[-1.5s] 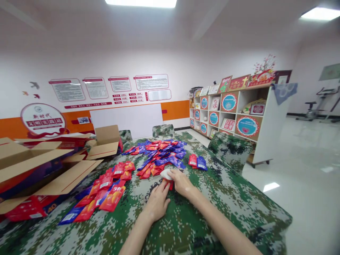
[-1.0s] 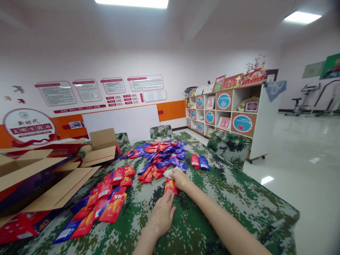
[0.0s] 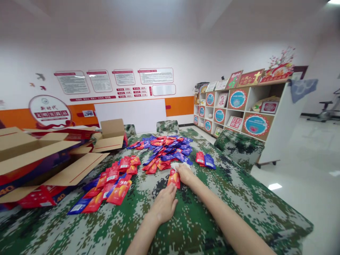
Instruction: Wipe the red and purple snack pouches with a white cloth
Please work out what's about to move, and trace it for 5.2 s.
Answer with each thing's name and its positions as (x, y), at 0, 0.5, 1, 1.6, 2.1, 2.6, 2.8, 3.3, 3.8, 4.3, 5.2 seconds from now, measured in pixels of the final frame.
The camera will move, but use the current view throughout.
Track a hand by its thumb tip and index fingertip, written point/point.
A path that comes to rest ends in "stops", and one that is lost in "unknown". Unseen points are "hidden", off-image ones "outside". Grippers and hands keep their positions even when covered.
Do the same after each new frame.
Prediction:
white cloth: (177, 166) (185, 174) (183, 172) (170, 169) (169, 182) (175, 167) (184, 172) (199, 174) (202, 173) (201, 174) (188, 171)
red snack pouch: (174, 178) (177, 174) (174, 178) (172, 181) (172, 175) (173, 180) (174, 177) (183, 167) (204, 156) stops
left hand: (176, 201)/(179, 188) (179, 183)/(178, 172) (170, 184)/(172, 178) (176, 201)/(176, 186) (175, 202)/(177, 189) (175, 194)/(175, 185) (176, 185)/(171, 172) (183, 172)/(184, 163) (204, 157)/(204, 152) (195, 158)/(195, 152) (177, 192)/(177, 179)
right hand: (180, 172)/(175, 169) (199, 183)/(187, 173) (196, 182)/(185, 172) (175, 175)/(170, 173) (178, 192)/(169, 183) (182, 174)/(175, 170) (193, 180)/(183, 172) (210, 185)/(198, 175) (210, 185)/(200, 174) (212, 184)/(199, 174) (200, 181)/(188, 171)

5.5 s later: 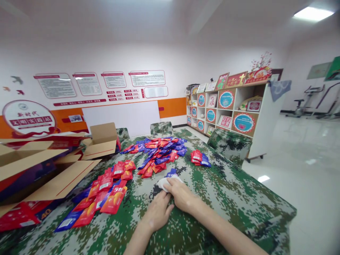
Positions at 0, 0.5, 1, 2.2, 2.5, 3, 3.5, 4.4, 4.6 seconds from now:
white cloth: (164, 183) (170, 172) (168, 169) (181, 175) (182, 175) (178, 174) (167, 176) (168, 174) (170, 171)
purple snack pouch: (171, 176) (168, 184) (169, 184) (172, 176) (168, 178) (170, 187) stops
left hand: (172, 206)/(174, 193) (172, 206)/(173, 189) (172, 207)/(173, 190) (171, 190)/(172, 180) (161, 184)/(166, 174) (169, 202)/(170, 187) (170, 211)/(171, 194) (170, 212)/(171, 194) (173, 209)/(171, 194)
right hand: (172, 195)/(164, 187) (174, 178)/(170, 177) (175, 177)/(167, 172) (193, 182)/(183, 174) (193, 181)/(183, 174) (190, 182)/(179, 174) (173, 183)/(166, 178) (175, 180)/(168, 176) (176, 177)/(170, 173)

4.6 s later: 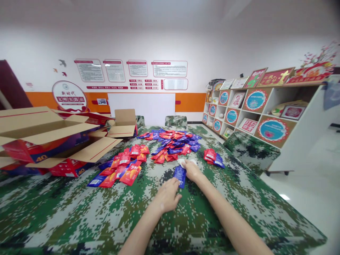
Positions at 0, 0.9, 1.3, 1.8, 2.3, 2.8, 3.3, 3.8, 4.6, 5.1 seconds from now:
white cloth: (182, 162) (202, 168) (221, 167) (219, 168) (196, 162) (187, 165) (187, 167) (187, 168) (169, 175) (180, 161)
purple snack pouch: (180, 176) (184, 161) (218, 154) (220, 161) stops
purple snack pouch: hidden hidden hidden hidden hidden (171, 153) (176, 174) (174, 176) (175, 169) (173, 174)
left hand: (181, 196)/(181, 182) (181, 164)/(185, 158) (216, 153)/(218, 150) (218, 159)/(218, 159) (176, 154)/(178, 146) (167, 157)/(173, 151) (169, 183)/(175, 178) (172, 198)/(176, 184) (176, 199)/(179, 186) (176, 198)/(178, 182)
right hand: (187, 169)/(181, 164) (214, 180)/(202, 169) (232, 181)/(220, 167) (232, 180)/(219, 168) (208, 173)/(197, 163) (196, 176)/(187, 167) (197, 176)/(189, 168) (197, 176)/(188, 168) (175, 192)/(168, 178) (184, 168)/(179, 164)

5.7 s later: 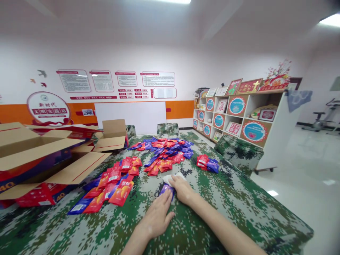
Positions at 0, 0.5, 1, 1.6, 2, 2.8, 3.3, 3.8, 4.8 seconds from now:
white cloth: (169, 179) (178, 174) (184, 178) (185, 178) (184, 176) (167, 178) (161, 188) (167, 177) (184, 181)
purple snack pouch: (167, 191) (171, 189) (173, 186) (168, 190) (168, 192) (165, 193) (164, 190) (164, 194) (172, 176)
left hand: (173, 214)/(174, 194) (174, 206)/(172, 188) (169, 193)/(171, 178) (163, 193)/(168, 189) (168, 204)/(172, 190) (168, 221)/(171, 201) (169, 223)/(171, 203) (168, 222)/(170, 201) (164, 181)/(171, 178)
right hand: (177, 189)/(169, 181) (189, 183)/(179, 172) (195, 185)/(185, 177) (195, 186)/(185, 178) (195, 185)/(185, 176) (172, 188)/(165, 181) (170, 200)/(160, 192) (172, 184)/(165, 177) (196, 190)/(185, 182)

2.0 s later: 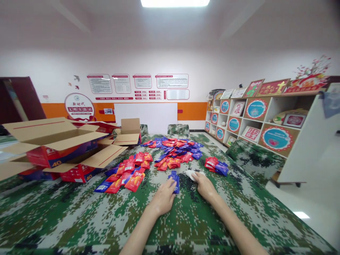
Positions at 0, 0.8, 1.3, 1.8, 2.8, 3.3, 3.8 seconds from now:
white cloth: (191, 174) (174, 174) (168, 180) (175, 172) (190, 178) (206, 176) (212, 176)
purple snack pouch: (174, 182) (172, 184) (171, 180) (171, 184) (178, 170) (214, 154) (216, 159)
left hand: (174, 196)/(178, 184) (173, 210)/(176, 193) (174, 211)/(176, 195) (173, 210)/(176, 193) (172, 175)/(178, 173) (209, 158)/(213, 155) (212, 159)/(215, 159)
right hand: (200, 183)/(191, 174) (179, 183)/(173, 176) (176, 192)/(168, 183) (179, 179)/(172, 173) (202, 188)/(191, 179) (219, 187)/(206, 176) (224, 186)/(211, 176)

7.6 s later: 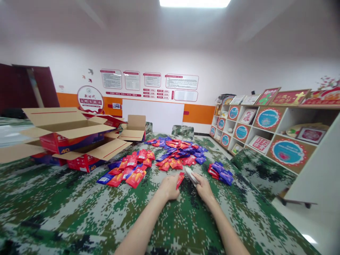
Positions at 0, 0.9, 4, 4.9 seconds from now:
white cloth: (190, 174) (189, 175) (181, 174) (202, 177)
right hand: (200, 186)/(191, 173) (198, 187)/(190, 174) (188, 184)/(180, 175) (211, 188)/(202, 177)

